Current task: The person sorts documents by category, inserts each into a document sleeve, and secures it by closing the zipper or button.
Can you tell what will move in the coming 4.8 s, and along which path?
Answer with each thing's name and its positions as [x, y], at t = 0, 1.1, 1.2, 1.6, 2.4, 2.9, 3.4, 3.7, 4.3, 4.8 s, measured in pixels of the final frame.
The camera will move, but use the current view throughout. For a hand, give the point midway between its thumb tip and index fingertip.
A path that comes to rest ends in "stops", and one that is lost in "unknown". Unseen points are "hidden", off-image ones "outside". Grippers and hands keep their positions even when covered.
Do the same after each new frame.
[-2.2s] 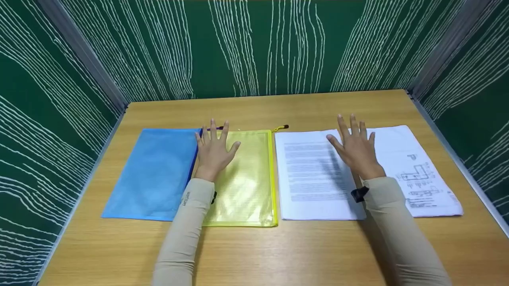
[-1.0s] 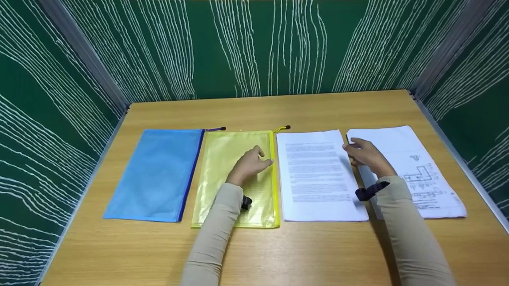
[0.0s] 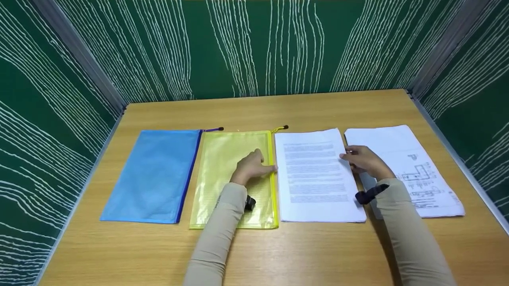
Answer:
stack of printed text pages: [317, 175] [315, 176] [316, 176] [315, 175] [318, 169] [317, 163] [315, 161] [313, 166] [310, 172] [310, 172]
left hand: [279, 164] [282, 157] [282, 157] [279, 155] [274, 152] stops

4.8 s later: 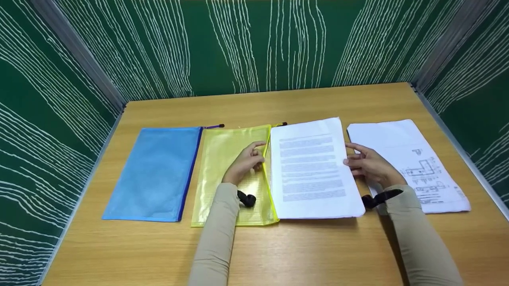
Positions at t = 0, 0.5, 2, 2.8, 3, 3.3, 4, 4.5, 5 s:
stack of printed text pages: [313, 168] [310, 169] [298, 168] [290, 170] [286, 169] [282, 169] [273, 171] [268, 170] [264, 170]
right hand: [352, 151] [351, 150] [338, 149] [329, 150] [326, 150] [322, 151] [315, 152] [310, 152] [306, 153]

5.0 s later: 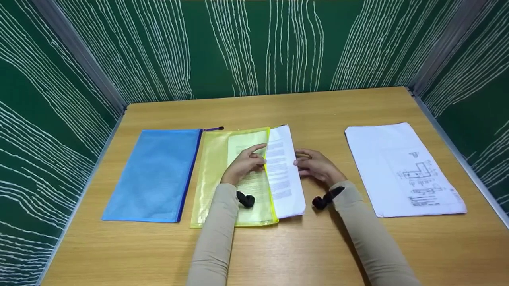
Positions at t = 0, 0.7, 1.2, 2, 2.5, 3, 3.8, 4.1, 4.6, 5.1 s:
stack of printed text pages: [262, 172] [258, 174] [254, 174] [248, 175] [244, 176] [242, 177] stops
right hand: [304, 155] [299, 156] [295, 157] [290, 157] [286, 159] [283, 159] [280, 160] [281, 161] [286, 160] [295, 152]

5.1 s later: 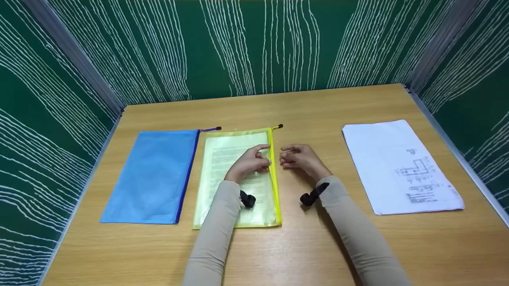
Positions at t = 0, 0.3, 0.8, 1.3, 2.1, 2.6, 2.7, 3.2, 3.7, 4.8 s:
left hand: [281, 152] [279, 148] [276, 140] [274, 138] unknown
right hand: [292, 151] [298, 144] [300, 131] [293, 125] [287, 129] [293, 133] [293, 133] [295, 132] [295, 133] [294, 138]

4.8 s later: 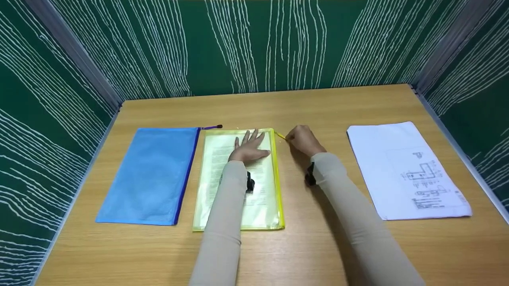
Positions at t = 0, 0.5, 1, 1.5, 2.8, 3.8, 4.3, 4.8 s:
right hand: [297, 138] [296, 140] [298, 142] [298, 145] [299, 149] [301, 152] [302, 154] [305, 155]

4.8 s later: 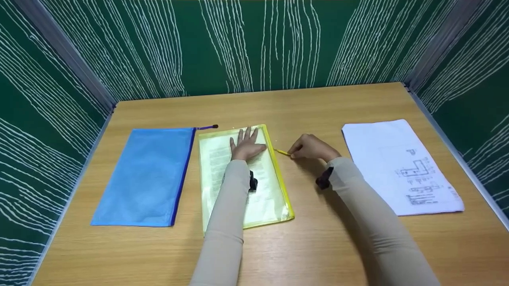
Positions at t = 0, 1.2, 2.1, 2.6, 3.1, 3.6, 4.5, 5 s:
right hand: [300, 154] [304, 161] [310, 173] [312, 179] [321, 189] [328, 197] stops

